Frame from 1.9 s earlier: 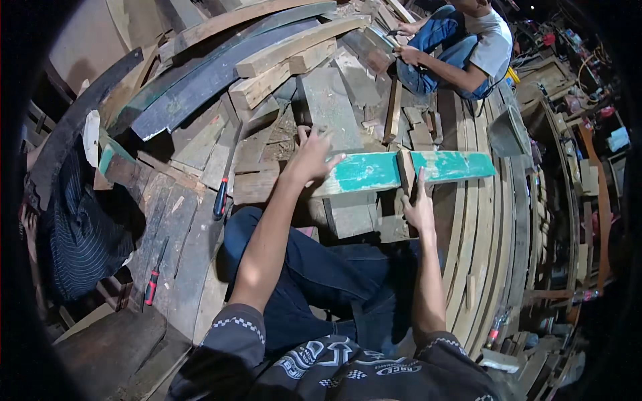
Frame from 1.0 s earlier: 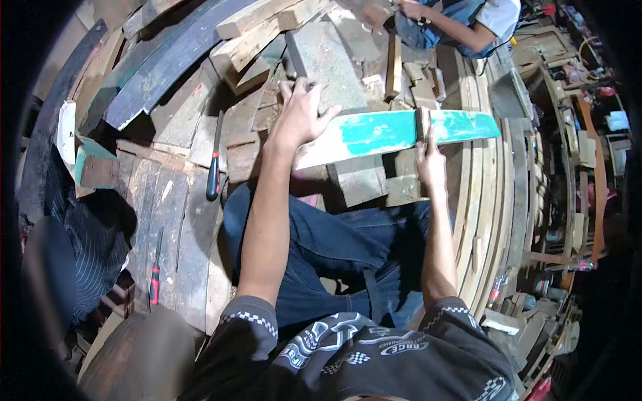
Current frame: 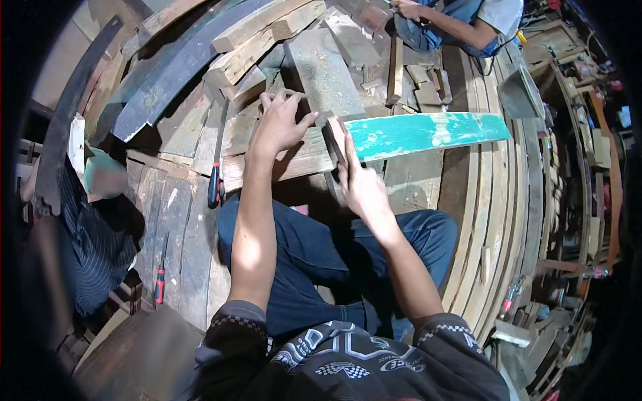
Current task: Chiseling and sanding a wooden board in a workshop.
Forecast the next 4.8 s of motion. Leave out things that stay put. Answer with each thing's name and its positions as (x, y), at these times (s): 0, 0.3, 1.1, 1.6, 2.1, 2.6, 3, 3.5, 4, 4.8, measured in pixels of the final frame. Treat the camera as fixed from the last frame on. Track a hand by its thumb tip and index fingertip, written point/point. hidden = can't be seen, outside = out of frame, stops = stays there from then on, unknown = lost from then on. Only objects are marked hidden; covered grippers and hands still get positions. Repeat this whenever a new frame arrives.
green-painted wooden board: (377, 138) (371, 140) (365, 140) (363, 141) (365, 140) stops
wooden sanding block: (339, 147) (338, 163) (332, 157) (332, 162) (336, 157) (337, 144) (341, 137) (342, 148) (345, 155) (382, 187)
left hand: (315, 113)/(304, 96) (322, 113)/(307, 95) (318, 114)/(304, 93) (326, 120)/(310, 101) (326, 124)/(307, 111) (331, 125)/(307, 128) (334, 118)/(306, 138) (332, 117)/(305, 139) (330, 118)/(305, 135) (332, 136)/(304, 122)
right hand: (343, 169)/(357, 133) (341, 185)/(355, 148) (337, 181)/(350, 145) (337, 188)/(352, 152) (339, 182)/(354, 146) (341, 167)/(354, 133) (341, 155)/(354, 122) (345, 170)/(358, 137) (345, 177)/(359, 140) (387, 208)/(393, 170)

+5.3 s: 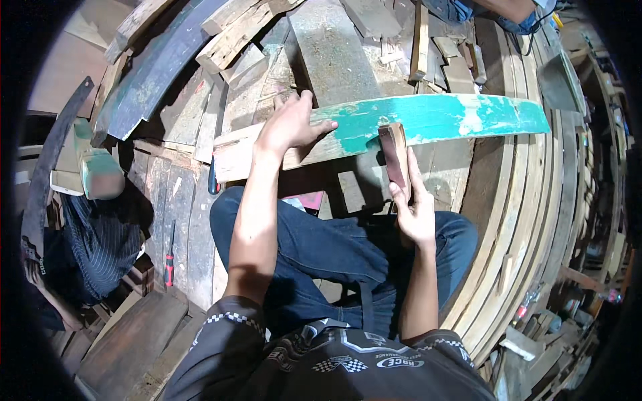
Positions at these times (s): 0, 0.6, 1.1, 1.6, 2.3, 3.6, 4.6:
wooden sanding block: (396, 163) (388, 165) (387, 166) (386, 166) (384, 165) (383, 167) (399, 152)
left hand: (335, 123)/(303, 102) (330, 136)/(300, 101) (337, 135)/(302, 102) (337, 135)/(302, 102) (331, 146)/(294, 96) (348, 158)/(334, 92) (331, 166)/(323, 88)
right hand: (394, 181)/(412, 146) (387, 184)/(403, 148) (385, 183)/(402, 147) (385, 184)/(400, 148) (384, 185)/(399, 149) (381, 188)/(398, 150) (408, 170)/(427, 147)

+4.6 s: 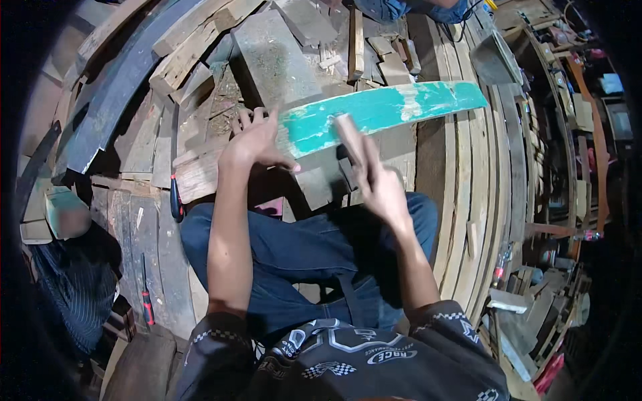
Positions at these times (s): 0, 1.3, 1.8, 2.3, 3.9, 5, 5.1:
green-painted wooden board: (329, 121) (335, 120) (338, 113) stops
wooden sanding block: (353, 146) (357, 140) (340, 152) (342, 155) (361, 160) (336, 178) (367, 159)
left hand: (292, 169)/(276, 97) (293, 173)/(280, 106) (286, 163)/(271, 103) (283, 149)/(262, 106) (272, 172)/(256, 105) stops
right hand: (364, 161)/(378, 138) (354, 152)/(370, 154) (342, 175)/(359, 162) (346, 178)/(361, 156) (343, 161)/(345, 179) (330, 176)/(341, 196) (350, 161)/(354, 179)

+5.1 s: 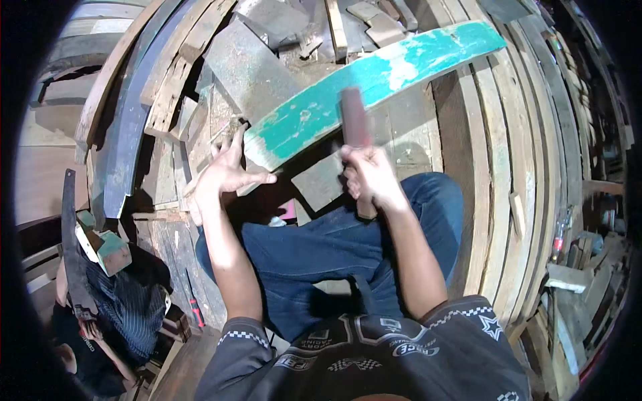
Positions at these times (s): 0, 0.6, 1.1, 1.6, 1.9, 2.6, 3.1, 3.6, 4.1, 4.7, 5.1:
wooden sanding block: (357, 146) (364, 143) (356, 163) (350, 162) (347, 157) (353, 166) (350, 143) (346, 168) (345, 146) (313, 160) (324, 155)
left hand: (270, 180)/(241, 120) (270, 179)/(241, 119) (271, 181)/(240, 127) (270, 180)/(238, 128) (267, 180)/(231, 125) (263, 181)/(231, 125) stops
right hand: (339, 153)/(347, 172) (345, 143)/(353, 162) (341, 162)/(348, 177) (333, 163)/(341, 180) (330, 159)/(335, 179) (335, 162)/(341, 177) (331, 148)/(339, 164) (328, 161)/(334, 174) (326, 150)/(333, 160) (303, 173)/(306, 166) (313, 161)/(323, 149)

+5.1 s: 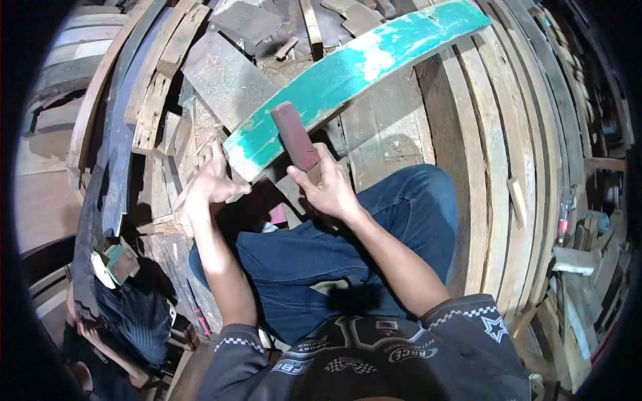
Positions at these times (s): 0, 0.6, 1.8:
green-painted wooden board: (299, 100) (294, 116) (284, 123)
wooden sanding block: (305, 156) (356, 135) (347, 119)
left hand: (244, 186)/(211, 133) (259, 180)/(226, 138) (264, 183)/(231, 141)
right hand: (293, 164)/(304, 150) (343, 133)/(359, 128) (334, 118)/(353, 115)

